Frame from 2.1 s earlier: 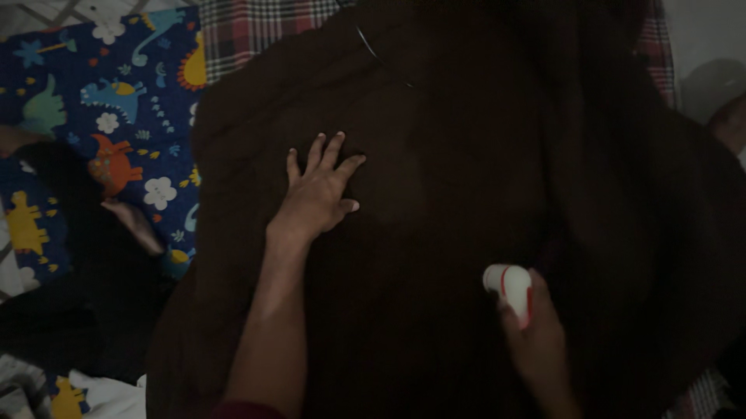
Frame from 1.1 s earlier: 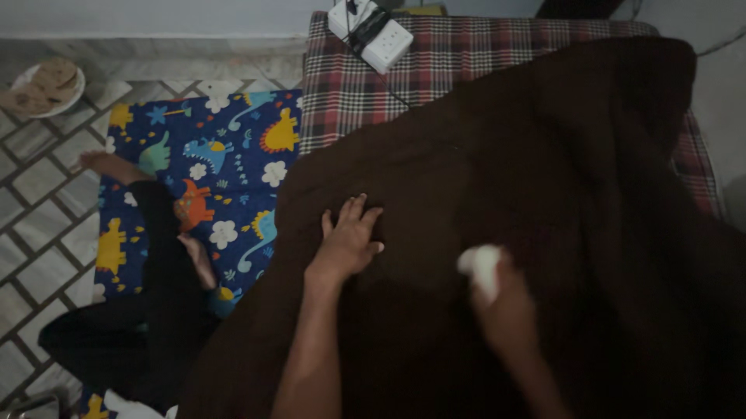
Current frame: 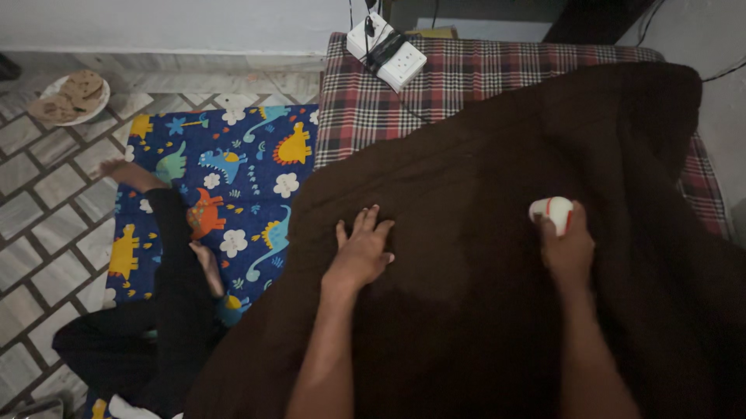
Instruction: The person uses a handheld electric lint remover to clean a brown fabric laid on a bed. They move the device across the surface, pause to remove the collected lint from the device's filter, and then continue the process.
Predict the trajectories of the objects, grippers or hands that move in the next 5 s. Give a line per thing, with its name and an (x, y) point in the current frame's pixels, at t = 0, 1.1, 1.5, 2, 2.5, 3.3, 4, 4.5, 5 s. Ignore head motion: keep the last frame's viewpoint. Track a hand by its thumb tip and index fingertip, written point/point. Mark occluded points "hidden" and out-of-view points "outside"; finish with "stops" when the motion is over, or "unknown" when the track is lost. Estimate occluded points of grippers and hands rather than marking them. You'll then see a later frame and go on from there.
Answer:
white and red corded lint remover: (556, 215) (404, 279) (509, 272) (440, 290) (428, 289) (441, 285) (446, 262) (490, 227) (494, 195)
right hand: (541, 223)/(569, 206) (404, 301)/(415, 257) (499, 280)/(524, 250) (442, 314)/(451, 269) (425, 310)/(440, 269) (440, 305)/(452, 267) (450, 280)/(463, 239) (481, 235)/(503, 201) (488, 205)/(510, 181)

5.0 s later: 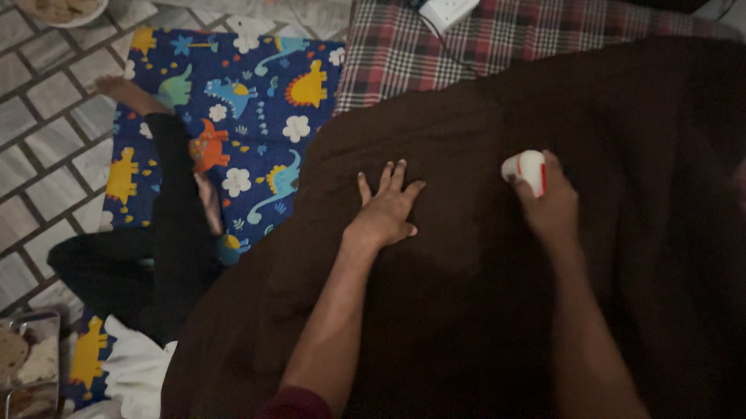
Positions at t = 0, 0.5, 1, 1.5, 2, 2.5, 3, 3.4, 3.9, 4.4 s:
white and red corded lint remover: (529, 172) (445, 310) (393, 320) (462, 328) (532, 301) (597, 273) (517, 269) (509, 271) (515, 267) (500, 216)
left hand: (411, 236)/(420, 183) (406, 231)/(417, 183) (407, 225)/(416, 181) (407, 227)/(416, 182) (410, 226)/(417, 182) (421, 195)/(425, 177) (504, 246)/(500, 203) (520, 271)/(520, 218) (522, 280)/(515, 214) (505, 229)/(477, 183)
right hand: (521, 182)/(549, 158) (458, 339)/(454, 300) (408, 345)/(400, 299) (471, 347)/(463, 300) (535, 310)/(545, 262) (641, 270)/(581, 242) (543, 262)/(507, 249) (534, 259)/(499, 255) (539, 253)/(501, 250) (532, 262)/(498, 245)

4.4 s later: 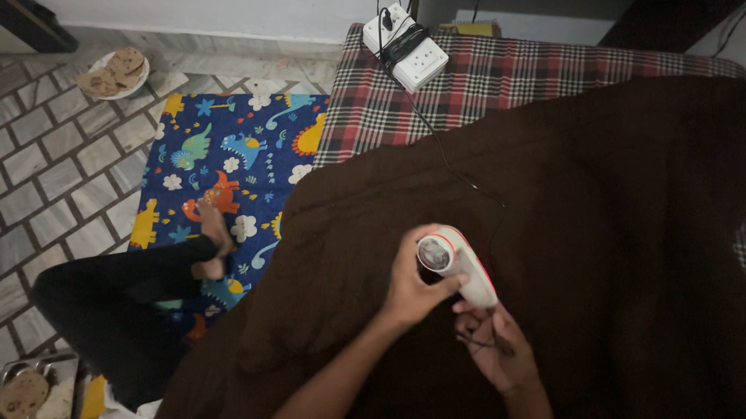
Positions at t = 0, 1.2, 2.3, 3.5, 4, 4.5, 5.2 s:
white and red corded lint remover: (458, 264) (359, 207) (342, 196) (345, 192) (339, 194) (346, 189) (328, 184)
left hand: (464, 279)/(435, 229) (339, 213)/(353, 180) (335, 201)/(355, 189) (345, 199)/(352, 180) (348, 204)/(355, 184) (341, 197)/(357, 184) (302, 192)/(329, 170)
right hand: (502, 313)/(470, 292) (441, 344)/(440, 328) (454, 315)/(459, 305) (480, 299)/(492, 282) (476, 302)/(480, 285) stops

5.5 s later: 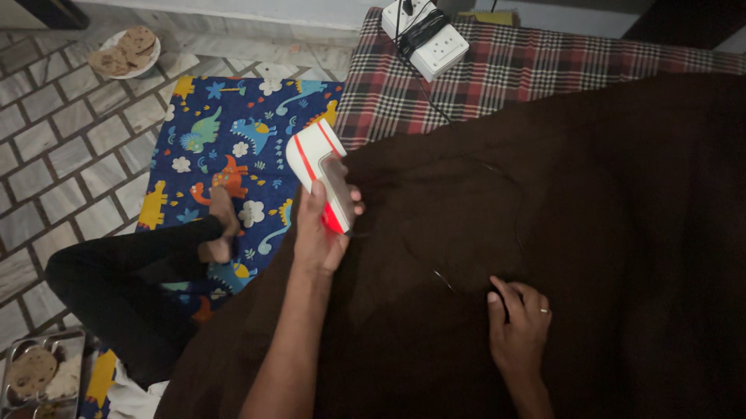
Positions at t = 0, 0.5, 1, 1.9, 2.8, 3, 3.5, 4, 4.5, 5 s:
white and red corded lint remover: (323, 173) (328, 170) (331, 181) (351, 181) (344, 185) (355, 194) (251, 211) (446, 235) (513, 312) (502, 322)
left hand: (311, 182)/(330, 156) (303, 177)/(327, 155) (305, 179)/(332, 162) (371, 197)/(317, 149) (359, 197)/(336, 156) (367, 211)/(348, 155) (234, 247)/(281, 177) (451, 270)/(434, 181) (524, 338)/(514, 258) (498, 335)/(495, 259)
right hand: (492, 297)/(495, 280) (493, 298)/(494, 281) (492, 296)/(493, 280) (488, 300)/(489, 286) (509, 278)/(541, 263) (507, 253)/(535, 245) (336, 187)/(333, 143) (471, 295)/(467, 280) (547, 314)/(504, 291) (535, 319)/(490, 308)

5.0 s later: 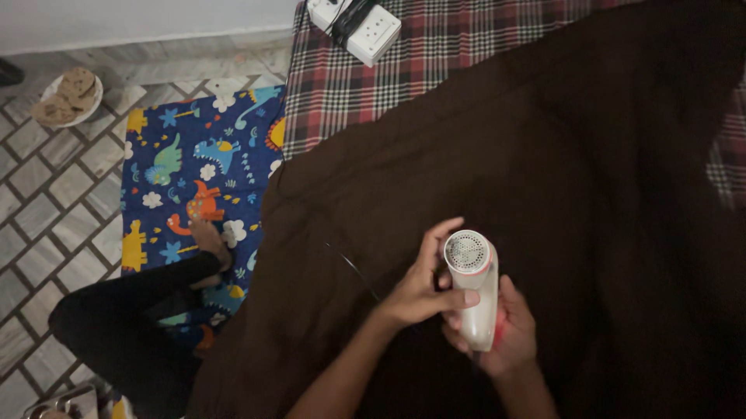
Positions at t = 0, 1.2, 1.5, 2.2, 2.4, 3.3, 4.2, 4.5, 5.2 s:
white and red corded lint remover: (474, 287) (605, 247) (549, 217) (548, 195) (486, 225) (575, 205) (539, 251) (512, 241) (458, 241)
left hand: (471, 302)/(459, 227) (482, 322)/(462, 311) (474, 328)/(459, 325) (479, 323)/(461, 327) (481, 320)/(466, 323) (478, 314)/(464, 323) (474, 320)/(460, 328) (480, 291)/(476, 261) (474, 257)/(456, 239)
right hand: (506, 277)/(460, 277) (598, 243)/(638, 220) (540, 221)/(571, 190) (532, 211)/(560, 173) (488, 242)/(501, 199) (566, 219)/(594, 183) (533, 277)/(535, 224) (523, 239)/(514, 206) (520, 207)/(517, 200)

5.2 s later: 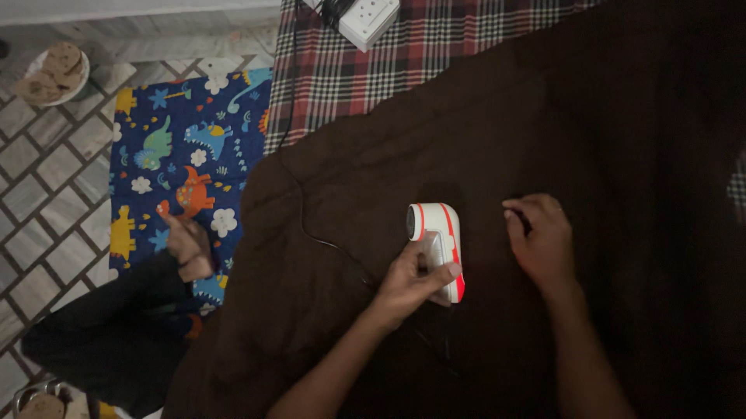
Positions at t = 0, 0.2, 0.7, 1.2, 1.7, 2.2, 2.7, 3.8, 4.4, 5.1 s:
left hand: (456, 267)/(442, 243) (455, 264)/(438, 242) (456, 264)/(439, 242) (456, 264)/(440, 243) (455, 264)/(436, 240) (456, 266)/(436, 240) (458, 270)/(440, 241) (402, 226)/(397, 219) (345, 221)/(347, 214) (355, 214)/(361, 208)
right hand: (511, 212)/(509, 204) (504, 219)/(503, 207) (503, 224)/(503, 211) (510, 218)/(510, 208) (502, 222)/(504, 212) (519, 212)/(516, 212) (527, 218)/(525, 215) (379, 277)/(362, 267) outside (214, 366)/(202, 358)

